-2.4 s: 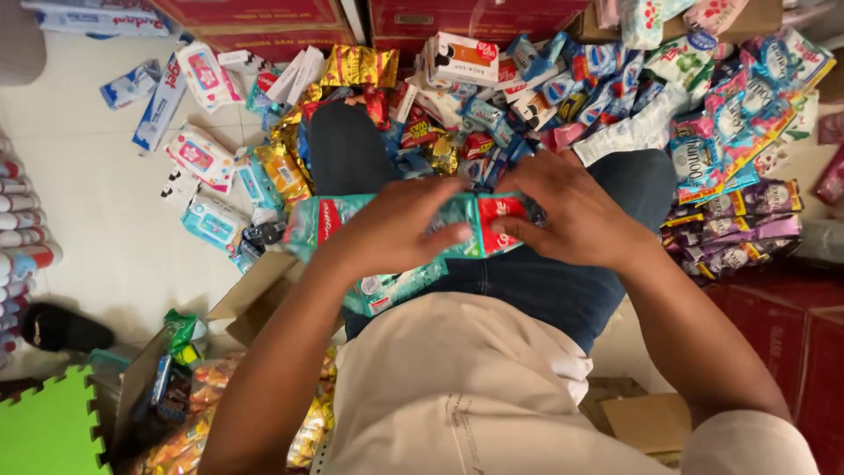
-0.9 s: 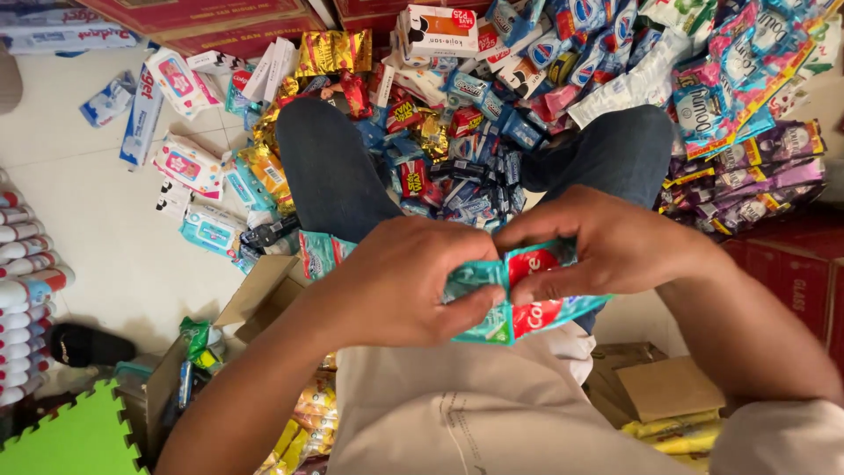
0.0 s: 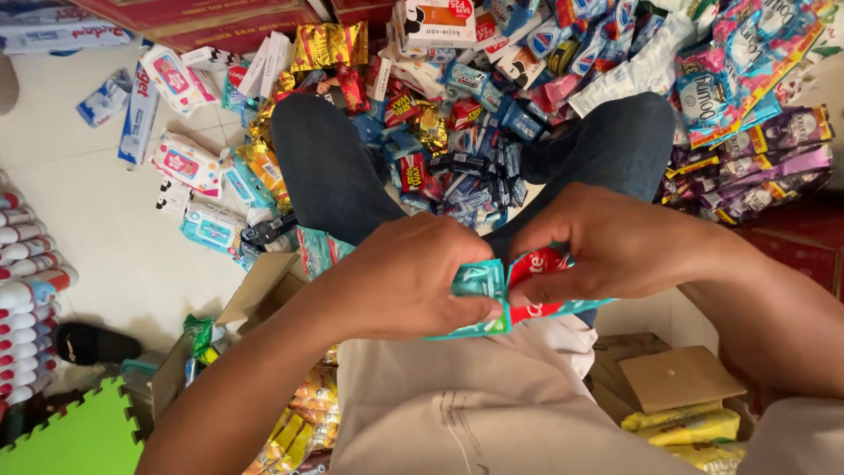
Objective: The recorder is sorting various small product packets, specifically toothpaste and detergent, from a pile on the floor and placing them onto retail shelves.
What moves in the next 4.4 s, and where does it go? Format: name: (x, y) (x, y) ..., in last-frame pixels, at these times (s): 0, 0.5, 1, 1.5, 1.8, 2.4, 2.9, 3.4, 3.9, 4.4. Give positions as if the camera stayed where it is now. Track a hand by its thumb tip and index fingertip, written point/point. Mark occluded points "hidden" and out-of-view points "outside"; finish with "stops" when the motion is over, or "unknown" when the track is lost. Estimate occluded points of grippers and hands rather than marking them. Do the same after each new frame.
strip of teal Colgate sachets: (472, 284) (463, 264) (481, 277) (467, 257) (475, 258) (442, 212) (348, 246) stops
teal Colgate toothpaste sachet: hidden hidden hidden hidden hidden (621, 222) (558, 196) (499, 186) (487, 189) (477, 168)
left hand: (495, 315)/(460, 294) (499, 290)/(492, 280) (496, 307)/(464, 294) (500, 284)/(490, 284) (499, 294)/(485, 288) (539, 158)/(529, 149) (476, 152)/(475, 147) (498, 160)/(478, 154) (466, 152)/(461, 162) (440, 173)/(437, 164)
right hand: (522, 303)/(496, 286) (528, 283)/(516, 270) (528, 311)/(526, 294) (531, 282)/(519, 271) (532, 286)/(516, 268) (631, 212)/(620, 192) (622, 143)/(597, 181) (529, 161)/(514, 165) (528, 163)/(507, 185) (529, 170)/(512, 169)

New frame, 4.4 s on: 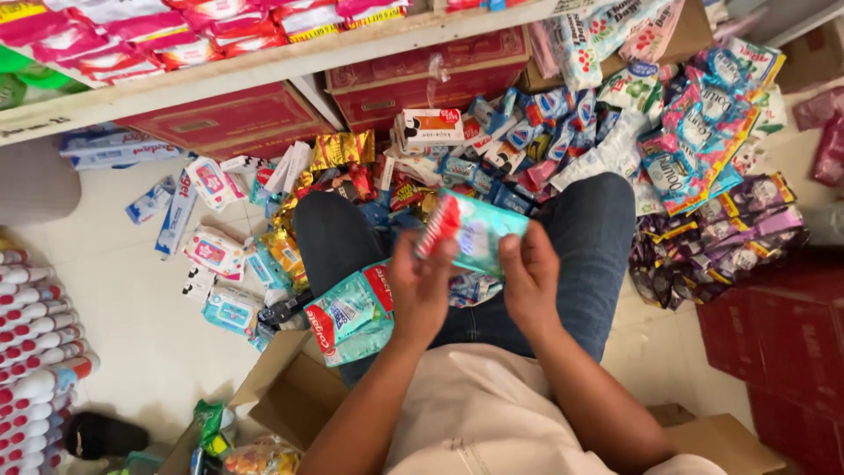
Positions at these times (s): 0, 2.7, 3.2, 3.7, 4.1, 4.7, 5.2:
teal Colgate toothpaste sachet: (472, 234) (435, 152) outside hidden outside outside hidden
right hand: (519, 233)/(506, 233) (451, 164)/(447, 138) outside unknown

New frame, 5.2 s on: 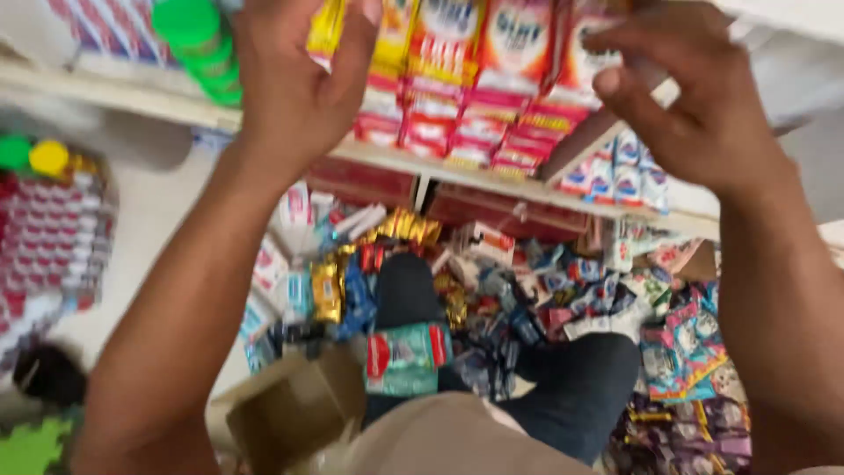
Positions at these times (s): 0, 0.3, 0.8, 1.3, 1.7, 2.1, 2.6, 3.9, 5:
strip of teal Colgate sachets: (406, 358) (406, 358) (444, 353) (492, 372) (432, 397) (427, 406) (441, 423) (434, 422) (433, 414)
left hand: (373, 5)/outside (409, 295)/(410, 280) (431, 377)/(422, 324) (434, 382)/(428, 329) (518, 404)/(514, 376) (526, 443)/(519, 429) outside/(527, 467) outside/(518, 465) (542, 467)/(525, 455)
right hand: (597, 76)/(598, 56) (504, 294)/(492, 273) (473, 340)/(472, 323) (542, 378)/(529, 361) (538, 412)/(524, 401) (542, 447)/(533, 437) (549, 466)/(559, 470) outside/(551, 467) (560, 469)/(570, 467)

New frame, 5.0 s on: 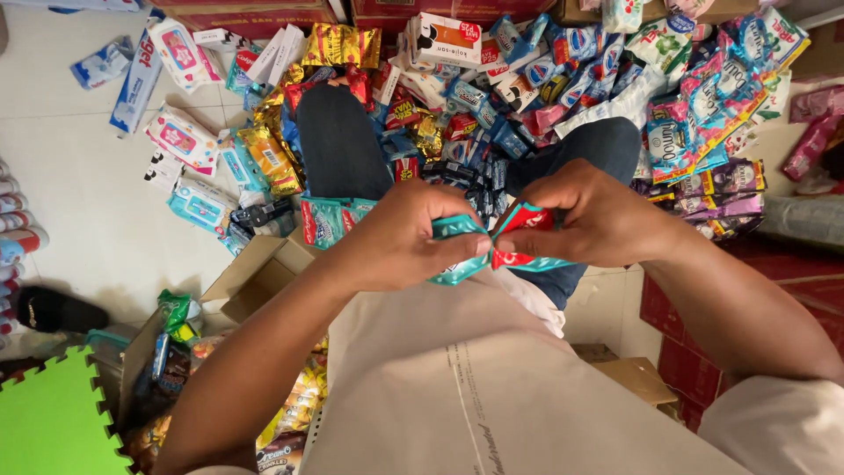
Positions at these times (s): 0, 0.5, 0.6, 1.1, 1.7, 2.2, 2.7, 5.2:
strip of teal Colgate sachets: (340, 222) (346, 226) (346, 226) (342, 220) (329, 215) (353, 204) stops
teal Colgate toothpaste sachet: hidden hidden hidden hidden (584, 209) (541, 153) (494, 144) (383, 45)
left hand: (486, 251)/(469, 248) (497, 279)/(484, 252) (497, 278)/(483, 255) (494, 257)/(491, 252) (485, 239)/(477, 228) (527, 182)/(522, 140) (478, 142)/(470, 144) (329, 102)/(318, 70)
right hand: (510, 251)/(521, 247) (511, 274)/(530, 247) (514, 274)/(525, 250) (519, 264)/(516, 247) (554, 233)/(550, 217) (573, 123)/(559, 124) (537, 133)/(527, 148) unknown

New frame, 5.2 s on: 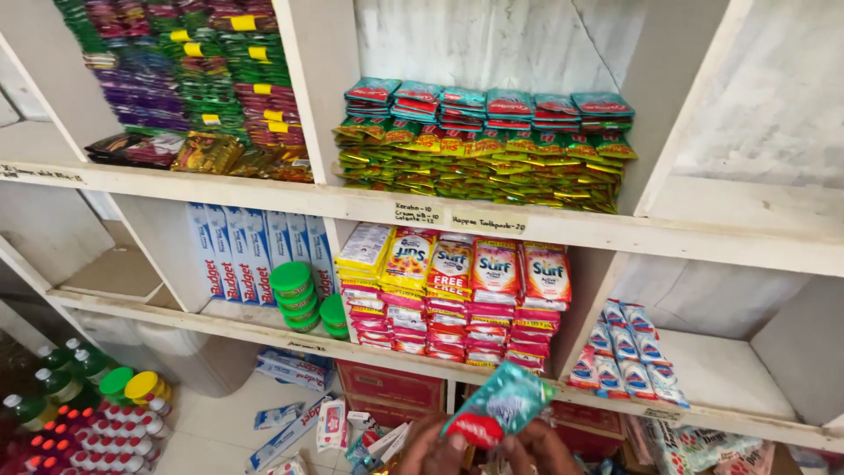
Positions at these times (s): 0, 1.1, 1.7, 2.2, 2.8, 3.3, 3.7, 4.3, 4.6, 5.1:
teal Colgate toothpaste sachet: (498, 406) (380, 51) (385, 80) (387, 96) hidden hidden hidden hidden hidden hidden
left hand: (459, 437)/(455, 413) (360, 73)/(353, 72) (370, 97)/(362, 91) (377, 92)/(385, 67) (403, 376)/(394, 360) outside outside outside outside outside

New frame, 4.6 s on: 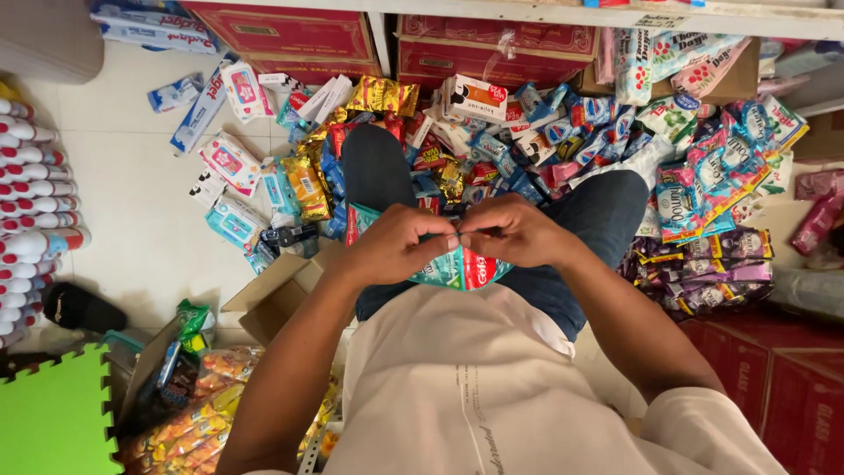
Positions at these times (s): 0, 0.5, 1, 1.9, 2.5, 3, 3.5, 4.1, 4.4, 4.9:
strip of teal Colgate sachets: (442, 267) (444, 269) (443, 264) (459, 248) (429, 143) (468, 166) (499, 278) (509, 298) (516, 314) (512, 293)
left hand: (458, 245)/(447, 247) (454, 244)/(448, 247) (453, 239)/(447, 239) (453, 245)/(446, 239) (414, 122)/(413, 104) (415, 128)/(423, 110) (518, 260)/(507, 253) (521, 286)/(503, 278) (525, 295)/(513, 294) (530, 294)/(506, 281)
right hand: (468, 242)/(467, 241) (466, 240)/(465, 241) (463, 234)/(463, 233) (475, 237)/(468, 224) (468, 140)/(447, 95) (549, 121)/(519, 68) (553, 248)/(537, 234) (555, 299)/(535, 269) (548, 289)/(550, 284) (553, 302)/(549, 272)

